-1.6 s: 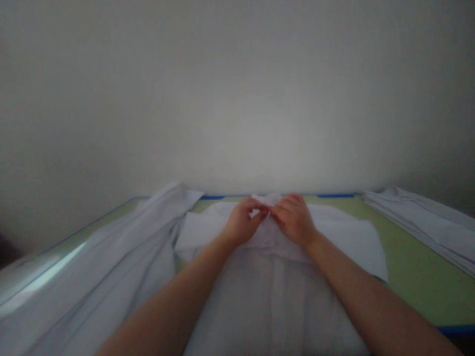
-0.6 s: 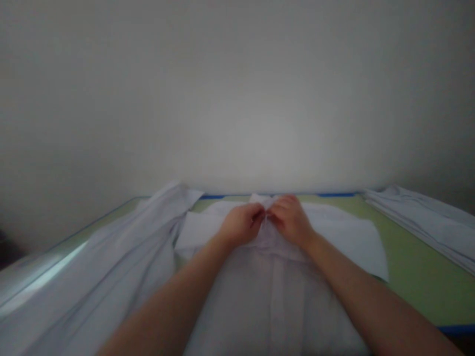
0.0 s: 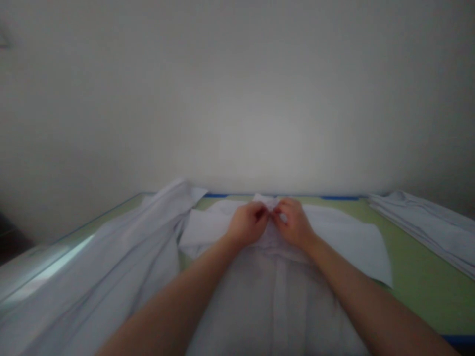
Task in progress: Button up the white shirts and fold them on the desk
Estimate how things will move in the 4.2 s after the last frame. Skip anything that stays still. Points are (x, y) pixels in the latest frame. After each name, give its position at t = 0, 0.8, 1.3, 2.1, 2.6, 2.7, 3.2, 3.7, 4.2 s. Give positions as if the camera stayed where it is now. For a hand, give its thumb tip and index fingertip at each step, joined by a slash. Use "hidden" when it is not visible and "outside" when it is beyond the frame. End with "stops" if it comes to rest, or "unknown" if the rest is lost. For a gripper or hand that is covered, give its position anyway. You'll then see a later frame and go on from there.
left hand: (267, 215)/(267, 219) (268, 213)/(268, 197) (271, 217)/(261, 222) (237, 199)/(243, 195) (267, 217)/(272, 206) (276, 223)/(278, 216) (270, 211)/(276, 210) (267, 209)/(271, 210) (264, 208)/(264, 212)
right hand: (272, 214)/(274, 216) (273, 213)/(273, 214) (274, 212)/(277, 219) (269, 234)/(268, 213) (278, 208)/(280, 196) (279, 207)/(279, 198) (274, 211)/(273, 208) (269, 216)/(273, 213) (273, 207)/(272, 209)

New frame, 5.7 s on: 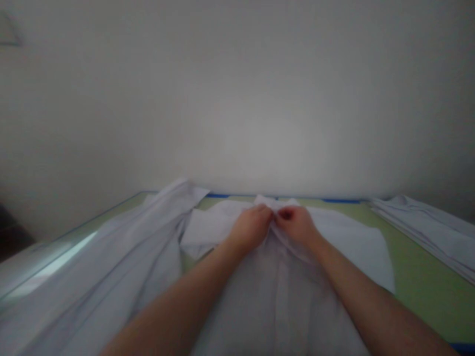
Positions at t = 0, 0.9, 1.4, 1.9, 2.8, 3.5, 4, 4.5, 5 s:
left hand: (271, 218)/(271, 220) (275, 215)/(276, 217) (271, 214)/(274, 218) (270, 214)/(272, 215) (274, 219)/(277, 217) (271, 226)/(274, 220) (267, 231)/(276, 218) (261, 222)/(247, 198) (261, 215)/(252, 204)
right hand: (277, 220)/(276, 222) (278, 217)/(275, 217) (276, 220)/(274, 221) (276, 218)/(274, 220) (276, 216)/(275, 219) (277, 223)/(277, 224) (282, 223)/(276, 215) (297, 214)/(289, 207) (296, 212)/(290, 207)

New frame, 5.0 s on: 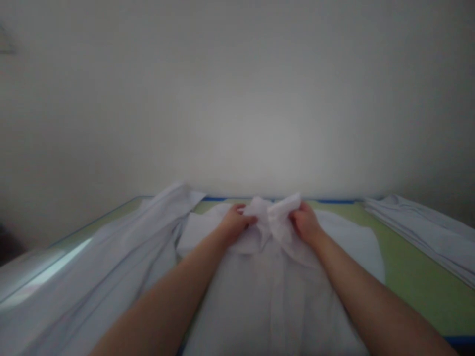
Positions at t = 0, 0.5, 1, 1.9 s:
left hand: (257, 218)/(248, 208) (239, 192)/(228, 183) (279, 237)/(286, 222) (285, 206)/(288, 213)
right hand: (291, 216)/(285, 210) (271, 225)/(269, 212) (276, 228)/(277, 219) (279, 208)/(271, 203)

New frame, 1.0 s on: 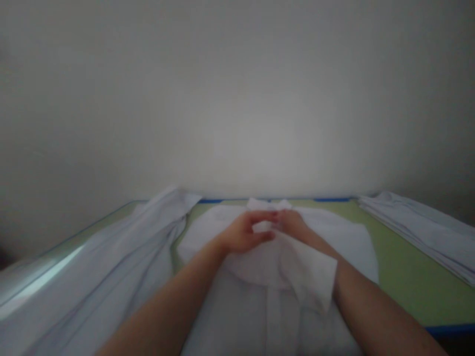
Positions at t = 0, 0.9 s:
left hand: (273, 238)/(280, 223) (278, 207)/(282, 214)
right hand: (272, 229)/(273, 219) (273, 209)/(266, 205)

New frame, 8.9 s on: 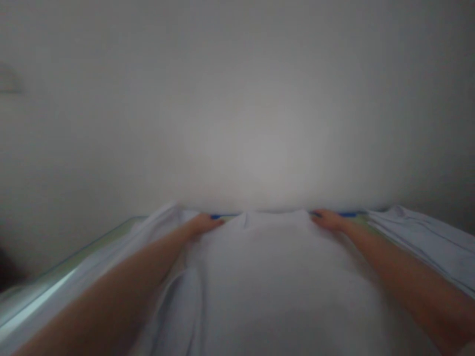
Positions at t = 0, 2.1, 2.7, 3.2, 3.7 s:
white button-up shirt: (278, 285) (290, 309) (282, 292) (293, 271) (293, 300)
left hand: (224, 222)/(213, 227) (198, 257)/(207, 246) (191, 239)/(194, 240) (203, 205)/(204, 204) (201, 229)/(195, 222)

